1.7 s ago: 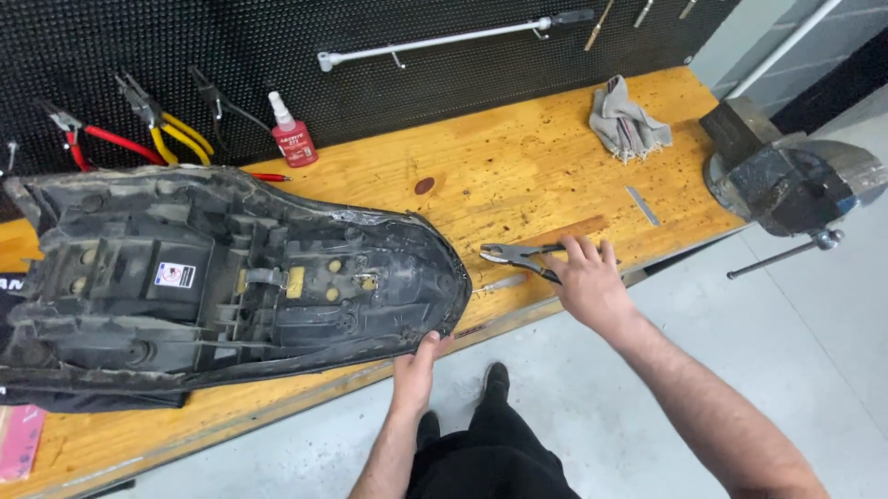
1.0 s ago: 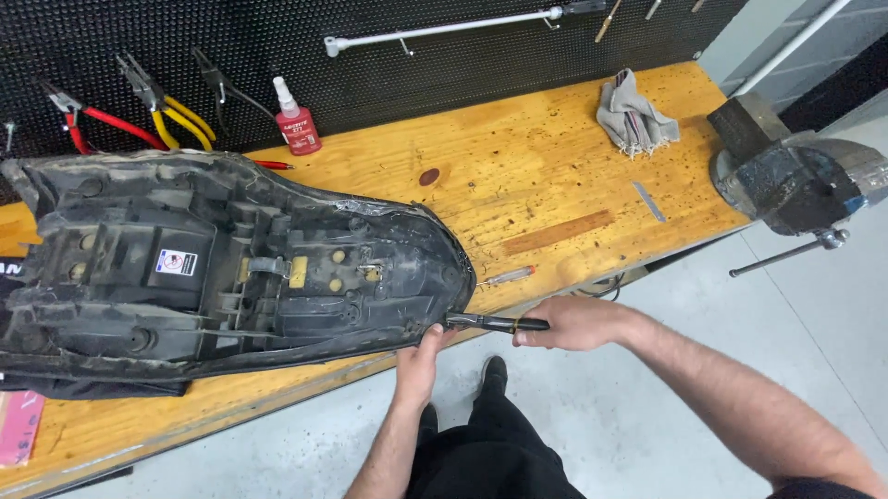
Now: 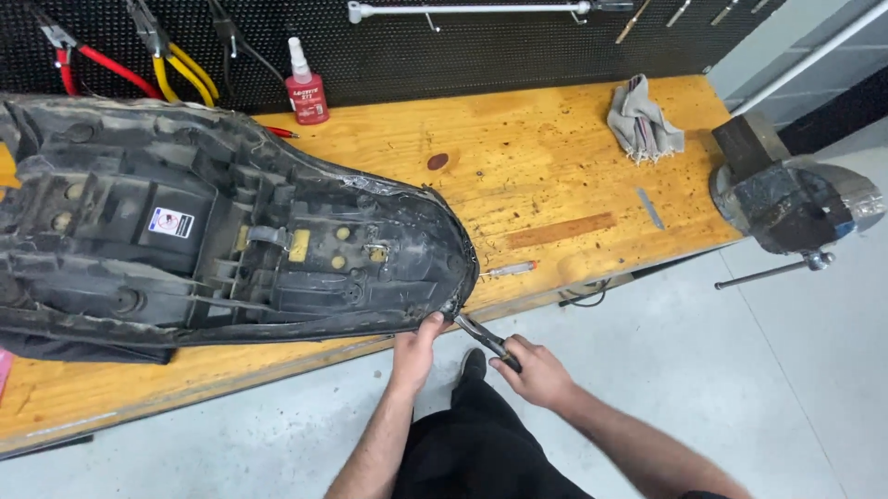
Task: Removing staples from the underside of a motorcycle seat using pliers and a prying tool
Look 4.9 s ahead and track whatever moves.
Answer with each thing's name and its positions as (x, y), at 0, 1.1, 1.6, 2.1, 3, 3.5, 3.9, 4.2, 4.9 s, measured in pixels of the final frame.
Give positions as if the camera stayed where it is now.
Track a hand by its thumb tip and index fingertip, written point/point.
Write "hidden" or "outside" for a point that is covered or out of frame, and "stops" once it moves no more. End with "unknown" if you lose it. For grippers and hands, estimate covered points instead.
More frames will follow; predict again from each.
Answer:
black-handled pliers: (486, 340) (523, 220) (529, 223) stops
small clear-handled screwdriver: (509, 269) (509, 269) (509, 269) (527, 258) (440, 323) (433, 320) stops
left hand: (440, 316)/(431, 298) (402, 293)/(389, 305) (400, 312)/(387, 295) (404, 310)/(387, 300) (403, 311)/(394, 299) (399, 314)/(394, 307) (395, 316)/(410, 310) (396, 315)/(411, 306) (401, 314)/(387, 305)
right hand: (493, 360)/(508, 358) (529, 243)/(540, 230) (505, 277)/(507, 257) (526, 287)/(532, 269) (474, 339)/(448, 324) (454, 341)/(434, 323) (444, 347)/(438, 323) (445, 348)/(438, 323) (455, 341)/(433, 320)

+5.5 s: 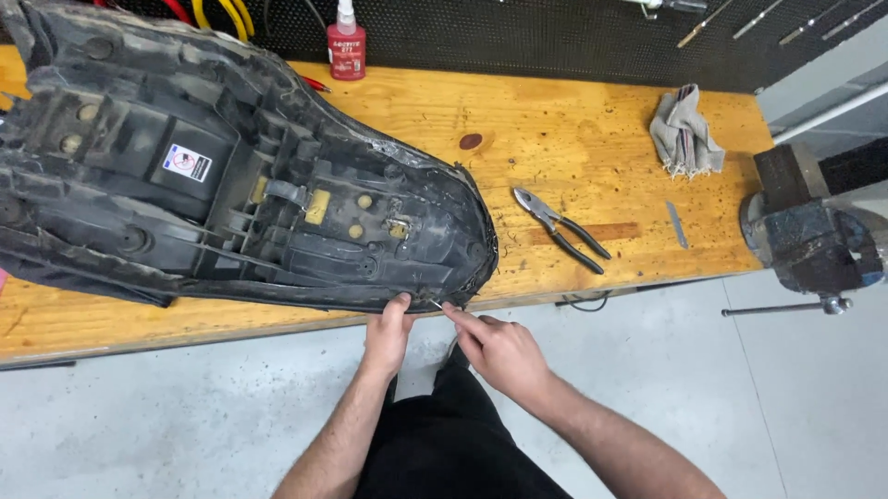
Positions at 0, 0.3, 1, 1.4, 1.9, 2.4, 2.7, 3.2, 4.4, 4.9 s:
black-handled pliers: (555, 225) (555, 225) (555, 225) (555, 225) (557, 216) (502, 344) (475, 318) (469, 316) (469, 351) (471, 363)
small clear-handled screwdriver: (440, 306) (439, 303) (492, 326) (513, 252) (525, 260) stops
left hand: (406, 300)/(397, 288) (407, 300)/(401, 288) (404, 297)/(420, 299) (402, 301)/(402, 296) (407, 300)/(403, 294) (410, 298)/(397, 280) (413, 306)/(400, 288) (416, 303)/(402, 285) stops
right hand: (464, 329)/(446, 309) (447, 328)/(440, 308) (492, 341)/(497, 326) (513, 257)/(512, 244) (561, 237)/(572, 239) (532, 341)/(556, 352) (511, 321)/(544, 332) (510, 315)/(534, 328) (474, 369)/(489, 381) (477, 384)/(493, 402)

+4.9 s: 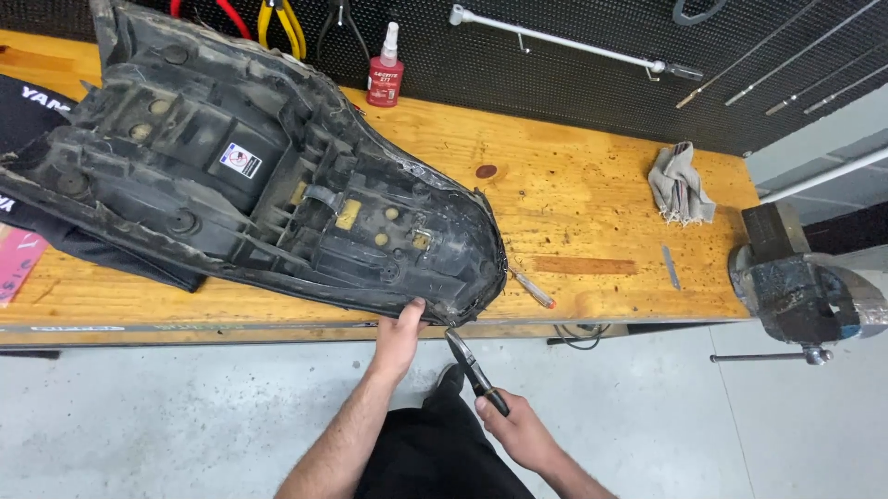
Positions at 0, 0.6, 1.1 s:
black-handled pliers: (476, 373) (493, 337) (569, 295)
left hand: (420, 301)/(417, 297) (431, 295)/(429, 318) (432, 293)/(434, 305)
right hand: (477, 398)/(491, 418) (494, 362)/(494, 382) (561, 317)/(570, 336)

